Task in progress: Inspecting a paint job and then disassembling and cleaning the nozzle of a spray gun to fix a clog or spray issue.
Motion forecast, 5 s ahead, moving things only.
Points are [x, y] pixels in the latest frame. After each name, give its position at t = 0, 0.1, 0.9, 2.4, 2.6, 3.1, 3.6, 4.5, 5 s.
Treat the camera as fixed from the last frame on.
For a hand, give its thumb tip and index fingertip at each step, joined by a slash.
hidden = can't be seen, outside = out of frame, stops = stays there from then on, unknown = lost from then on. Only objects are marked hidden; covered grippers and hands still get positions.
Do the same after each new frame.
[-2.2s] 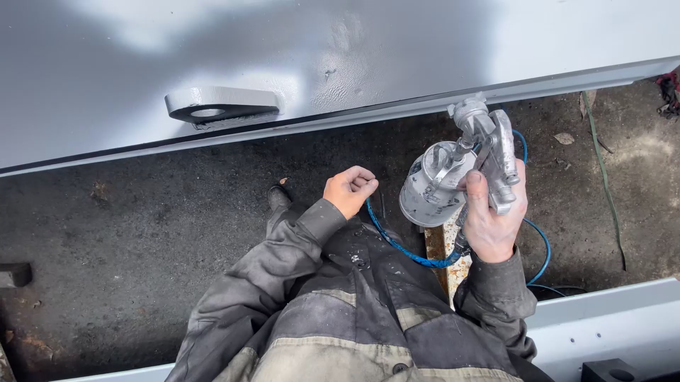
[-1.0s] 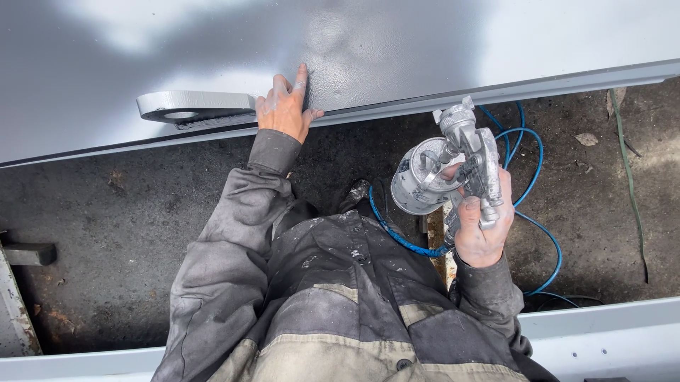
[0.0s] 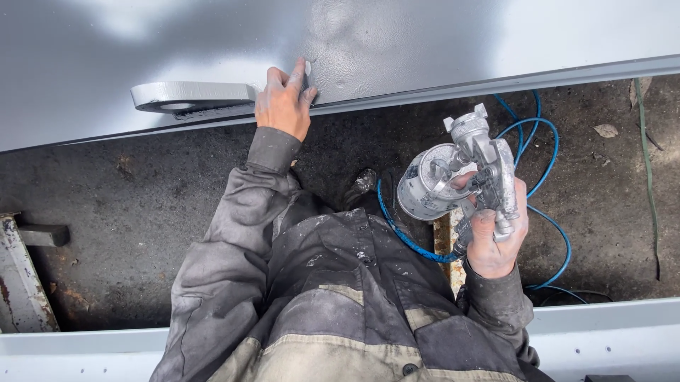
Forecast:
silver spray gun: [491, 170] [491, 171] [496, 172] [509, 176] [511, 173] [522, 175] [515, 173] [504, 180] [506, 182]
metal paint cup: [429, 186] [430, 184] [433, 184] [436, 182] [442, 181] [450, 180] [447, 179] [435, 188] [437, 188]
blue air hose: [412, 246] [415, 245] [412, 240] [416, 231] [419, 229] [427, 226] [423, 223] [416, 231] [413, 233]
left hand: [315, 94]/[308, 72] [337, 122]/[328, 110] [347, 95]/[302, 58] [325, 69]/[310, 56] [322, 65]/[314, 65] [329, 106]/[326, 107] [326, 75]/[325, 76] [330, 163]/[347, 142] [337, 99]/[332, 67]
right hand: [483, 208]/[480, 172] [487, 208]/[481, 172] [491, 210]/[492, 170] [508, 214]/[499, 189] [509, 211]/[501, 191] [519, 207]/[511, 185] [511, 208]/[506, 185] [499, 220]/[497, 192] [502, 220]/[498, 195]

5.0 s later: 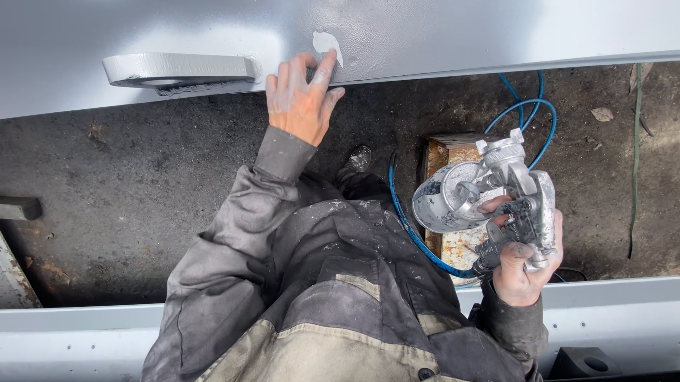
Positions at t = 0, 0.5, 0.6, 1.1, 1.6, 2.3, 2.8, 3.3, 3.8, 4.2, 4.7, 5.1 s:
silver spray gun: [524, 199] [522, 199] [524, 199] [522, 199] [519, 202] [514, 196] [518, 191] [520, 185] [522, 184] [517, 189] [503, 200] [515, 213]
metal paint cup: [447, 198] [450, 199] [450, 197] [452, 196] [451, 201] [446, 201] [449, 195] [452, 191] [455, 190] [447, 196] [436, 206] [427, 211]
blue air hose: [419, 245] [421, 243] [420, 242] [425, 240] [427, 244] [424, 245] [425, 240] [427, 238] [431, 238] [425, 242] [412, 253] [382, 266]
left hand: [337, 85]/[333, 49] [340, 84]/[327, 41] [342, 80]/[338, 38] [325, 56]/[327, 53] [314, 83]/[321, 91] [346, 123]/[342, 109] [299, 54]/[298, 47] [301, 60]/[294, 53] [316, 124]/[318, 127] [309, 148]/[316, 151] [318, 150]/[322, 147] [200, 193]/[205, 191]
right hand: [518, 245]/[511, 209] [516, 243]/[517, 200] [517, 244]/[513, 204] [518, 241]/[511, 202] [517, 246]/[511, 203] [512, 239]/[511, 193] [513, 232]/[514, 186] [514, 228]/[515, 186] [519, 230]/[517, 185] [513, 233]/[511, 190] [500, 241]/[500, 204] [509, 246]/[519, 188]

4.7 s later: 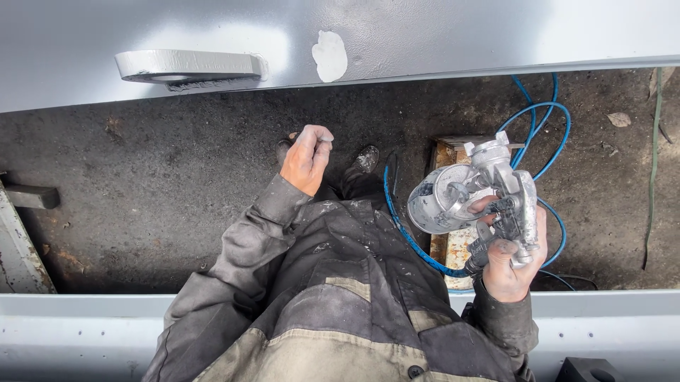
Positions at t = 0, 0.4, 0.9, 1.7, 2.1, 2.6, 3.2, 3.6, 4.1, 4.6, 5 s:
silver spray gun: [510, 196] [521, 209] [590, 162] [342, 123] [298, 139] [364, 165] [434, 195] [397, 203] [407, 217] [427, 216] [470, 206]
metal paint cup: [441, 201] [432, 206] [452, 205] [285, 193] [258, 204] [295, 209] [377, 192] [360, 197] [365, 203] [373, 209] [392, 203]
blue air hose: [415, 247] [385, 259] [372, 273] [253, 289] [238, 289] [273, 305] [325, 299] [312, 307] [305, 304] [321, 314] [349, 311]
left hand: [326, 143]/[329, 140] [211, 185]/[216, 183] [180, 226]/[177, 225] [164, 217]/[155, 200] [151, 185]/[156, 182] [262, 181]/[264, 147] [334, 142]/[371, 149] [335, 146]/[370, 161] [333, 153]/[372, 169] [342, 170]/[384, 184] [363, 171]/[404, 187]
right hand: [504, 237]/[507, 201] [513, 242]/[526, 184] [579, 180]/[574, 182] [320, 140]/[350, 100] [290, 163]/[293, 155] [352, 159]/[335, 187] [422, 227]/[416, 197] [365, 219]/[366, 209] [388, 239]/[399, 213] [411, 230]/[406, 224] [449, 222]/[448, 208]

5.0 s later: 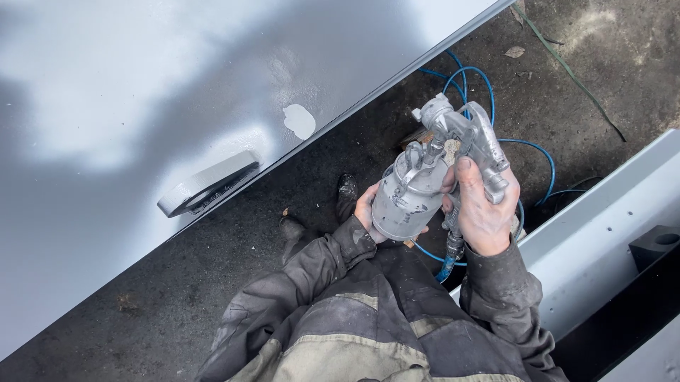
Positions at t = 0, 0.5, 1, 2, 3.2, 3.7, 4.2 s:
silver spray gun: [470, 142] [453, 152] [447, 160] [481, 207] [474, 215] [505, 185] [507, 212]
metal paint cup: [408, 198] [400, 190] [384, 179] [392, 201] [392, 213] [393, 202] [393, 203]
blue air hose: [443, 274] [446, 259] [420, 257] [427, 283] [420, 308] [432, 295] [437, 311]
left hand: [371, 188]/[407, 183] [356, 182]/[396, 174] [344, 167]/[381, 161] [352, 184]/[392, 183] [356, 195]/[398, 196] [352, 187]/[389, 194] [354, 185]/[392, 192]
right hand: [465, 161]/[457, 154] [469, 180]/[451, 165] [471, 189]/[460, 172] [527, 173]/[466, 155] [443, 243]/[449, 171] [473, 253]/[506, 200] [451, 255]/[481, 204]

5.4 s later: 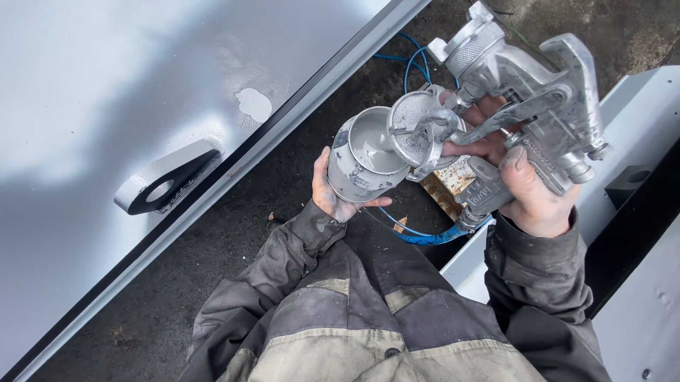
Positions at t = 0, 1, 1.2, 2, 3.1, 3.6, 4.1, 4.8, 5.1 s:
silver spray gun: [537, 101] [443, 123] [437, 129] [459, 121] [457, 123] [446, 128] [434, 134] [429, 122] [437, 122]
metal paint cup: [367, 157] [377, 188] [374, 190] [367, 192] stops
blue air hose: [430, 239] [418, 262] [418, 268] [409, 248] [418, 247] [421, 252] stops
left hand: [326, 151]/[367, 142] [342, 176]/[382, 173] [339, 178]/[378, 173] [334, 181]/[371, 175] [331, 187]/[367, 178] [331, 186]/[368, 179] [331, 182]/[360, 182] [335, 180]/[365, 179] [331, 178]/[364, 177]
right hand: [507, 159]/[522, 90] [431, 162]/[425, 157] [425, 164]/[421, 138] [442, 157]/[446, 126] [445, 161]/[446, 132] [435, 163]/[438, 138] [418, 165]/[432, 159] [413, 148]/[415, 176] [415, 148]/[422, 171]

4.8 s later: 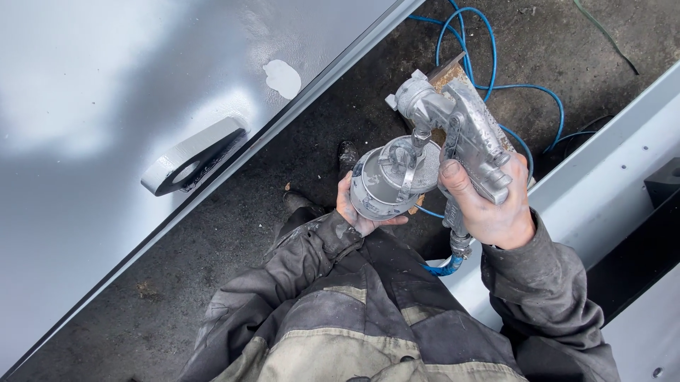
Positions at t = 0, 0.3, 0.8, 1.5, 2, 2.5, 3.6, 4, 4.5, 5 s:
silver spray gun: [461, 127] [470, 127] [480, 126] [429, 112] [450, 120] [505, 201] [543, 219] [423, 198] [11, 303] outside
metal paint cup: [384, 184] [381, 182] [385, 182] [381, 182] [387, 183] [391, 204] [406, 211] [335, 212] [142, 252] [61, 251]
blue air hose: [441, 270] [438, 267] [432, 258] [428, 254] [429, 246] [441, 232] [467, 241] [361, 271] [147, 370] outside
left hand: [352, 167]/[384, 166] [349, 165]/[382, 165] [349, 167]/[384, 165] [349, 165]/[385, 160] [357, 168]/[386, 168] [364, 179]/[388, 185] [377, 178]/[400, 187] [279, 217]/[317, 192] [86, 291]/[109, 236] [13, 276]/[43, 250]
right hand: [441, 154]/[440, 182] [444, 154]/[448, 177] [462, 151]/[455, 160] [410, 132]/[426, 153] [430, 142]/[429, 148] [512, 235]/[480, 181] [596, 271]/[509, 222] [477, 273]/[399, 201] [61, 356]/[25, 288] outside

